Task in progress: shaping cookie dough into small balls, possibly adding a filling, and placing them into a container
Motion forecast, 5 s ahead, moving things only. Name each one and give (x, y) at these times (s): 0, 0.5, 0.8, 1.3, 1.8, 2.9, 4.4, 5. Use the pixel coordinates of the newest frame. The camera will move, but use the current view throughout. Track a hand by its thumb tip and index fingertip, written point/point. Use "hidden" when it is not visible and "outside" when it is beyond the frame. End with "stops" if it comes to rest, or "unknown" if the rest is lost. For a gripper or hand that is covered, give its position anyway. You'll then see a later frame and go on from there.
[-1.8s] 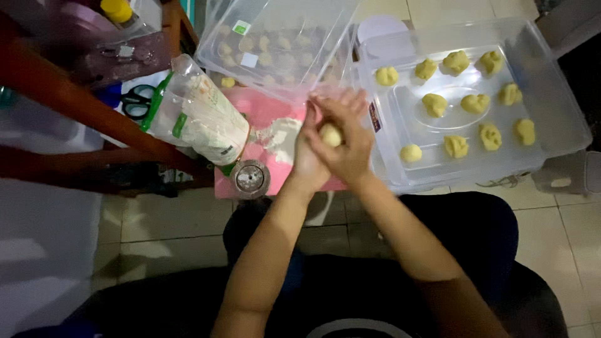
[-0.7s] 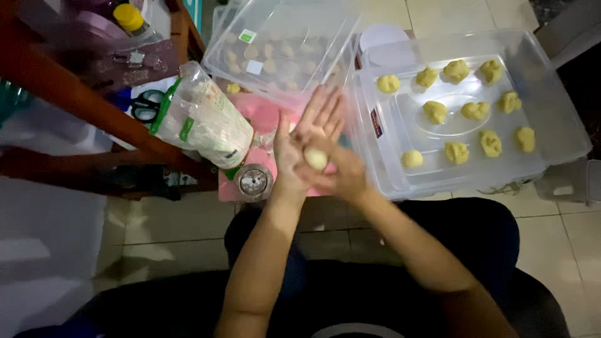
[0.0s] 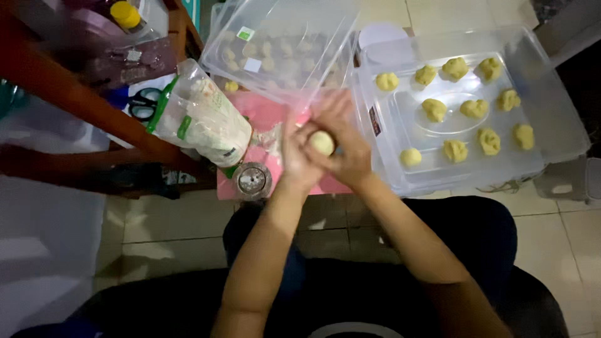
yellow dough ball: (321, 143) (311, 166) (310, 162) (327, 138) (316, 160) (324, 135) (321, 138) (324, 153)
left hand: (280, 108)/(329, 90) (290, 100)/(344, 88) (284, 104)/(339, 85) (307, 100)/(344, 97) (278, 100)/(327, 86) (300, 109)/(322, 102) (284, 96)/(333, 83) (294, 98)/(345, 77)
right hand: (301, 150)/(314, 125) (289, 167)/(303, 141) (286, 169)/(303, 133) (302, 139)/(311, 117) (289, 165)/(303, 133) (298, 134)/(308, 107) (301, 143)/(310, 124) (348, 166)/(351, 124)

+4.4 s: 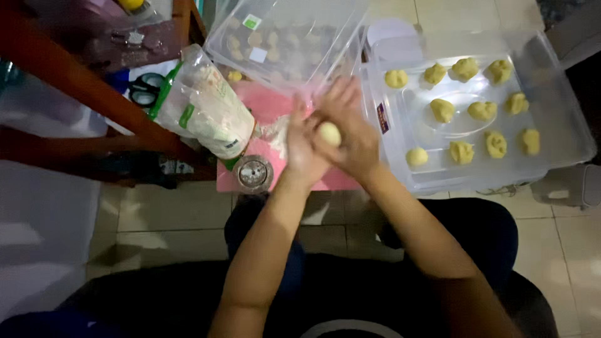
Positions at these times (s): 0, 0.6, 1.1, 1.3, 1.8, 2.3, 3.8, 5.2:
yellow dough ball: (329, 134) (333, 149) (377, 139) (394, 124) (394, 121) (392, 131) (394, 124) (390, 127)
left hand: (293, 89)/(344, 78) (305, 91)/(358, 72) (379, 116)/(375, 69) (367, 104)/(378, 87) (384, 113)/(391, 105) (385, 110)/(398, 112) (384, 109)/(389, 99) (382, 112)/(397, 107)
right hand: (309, 138)/(319, 119) (358, 164)/(363, 121) (374, 155)/(373, 126) (392, 136)/(396, 106) (390, 127)/(399, 99) (411, 125)/(399, 115) (400, 125)/(399, 108) (417, 119)/(409, 106)

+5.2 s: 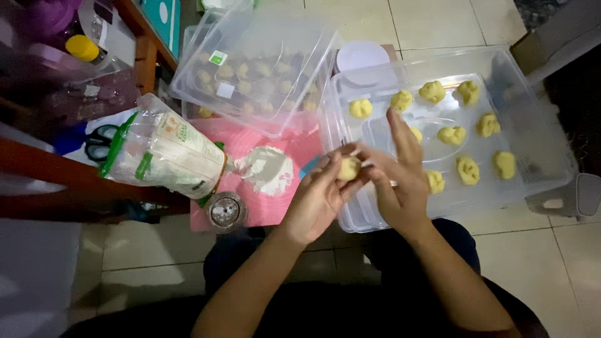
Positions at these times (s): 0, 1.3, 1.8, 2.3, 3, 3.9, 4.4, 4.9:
yellow dough ball: (347, 168) (344, 162) (343, 172) (340, 162) (343, 157) (324, 150) (266, 165) hidden
left hand: (336, 155)/(355, 146) (338, 157)/(348, 139) (325, 146)/(348, 141) (328, 152)/(340, 143) (320, 160)/(339, 129) (293, 174)/(311, 131) (174, 133)/(218, 113) (188, 123)/(222, 108)
right hand: (367, 166)/(359, 151) (340, 180)/(354, 158) (349, 181)/(353, 173) (345, 175)/(356, 161) (359, 160)/(356, 155) (350, 153)/(354, 131) (274, 163)/(275, 153) (279, 161)/(275, 154)

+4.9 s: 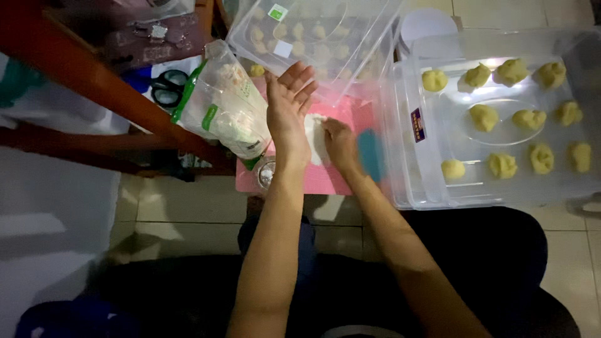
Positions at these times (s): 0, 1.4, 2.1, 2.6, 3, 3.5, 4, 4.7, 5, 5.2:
yellow dough ball: (434, 81) (434, 81) hidden hidden hidden hidden hidden hidden (386, 147) (365, 160)
left hand: (265, 74)/(299, 62) (342, 82)/(364, 82) (364, 79)/(381, 83) (363, 91)/(396, 88) (363, 99)/(409, 97) (339, 104)/(373, 104) (344, 102)/(381, 86) (364, 107)/(397, 93) (358, 106)/(394, 96) (337, 106)/(375, 92)
right hand: (326, 131)/(321, 123) (446, 129)/(443, 114) (426, 85)/(424, 80) (383, 102)/(406, 80) (350, 161)/(344, 152) (357, 113)/(380, 109) (362, 116)/(400, 108) (364, 132)/(367, 118) (366, 139)/(372, 126) (348, 158)/(361, 143)

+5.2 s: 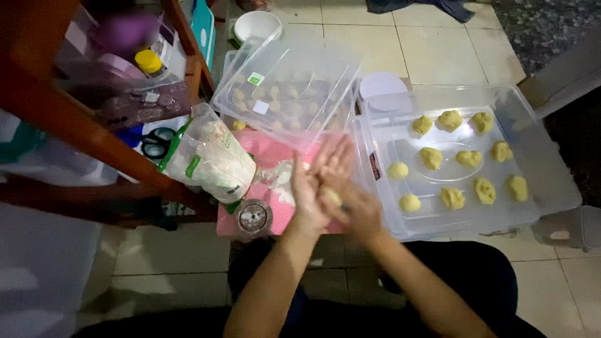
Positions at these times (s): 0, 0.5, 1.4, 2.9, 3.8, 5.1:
left hand: (303, 151)/(336, 138) (304, 149)/(337, 136) (306, 144)/(346, 131) (294, 147)/(337, 127) (309, 144)/(354, 129) (294, 145)/(331, 133)
right hand: (316, 195)/(324, 180) (317, 194)/(325, 177) (310, 199)/(322, 172) (309, 207)/(323, 176) (312, 200)/(320, 180) (311, 203)/(325, 167)

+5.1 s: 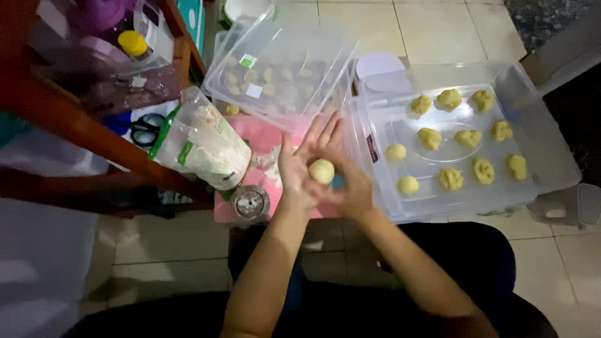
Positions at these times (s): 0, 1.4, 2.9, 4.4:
yellow dough ball: (321, 171) (321, 168) (316, 167) (344, 171)
left hand: (288, 126)/(326, 113) (280, 121)/(320, 118) (275, 127)/(320, 108) (308, 124)/(357, 108)
right hand: (306, 186)/(321, 149) (299, 168)/(314, 141) (291, 168)/(302, 137) (355, 173)/(354, 164)

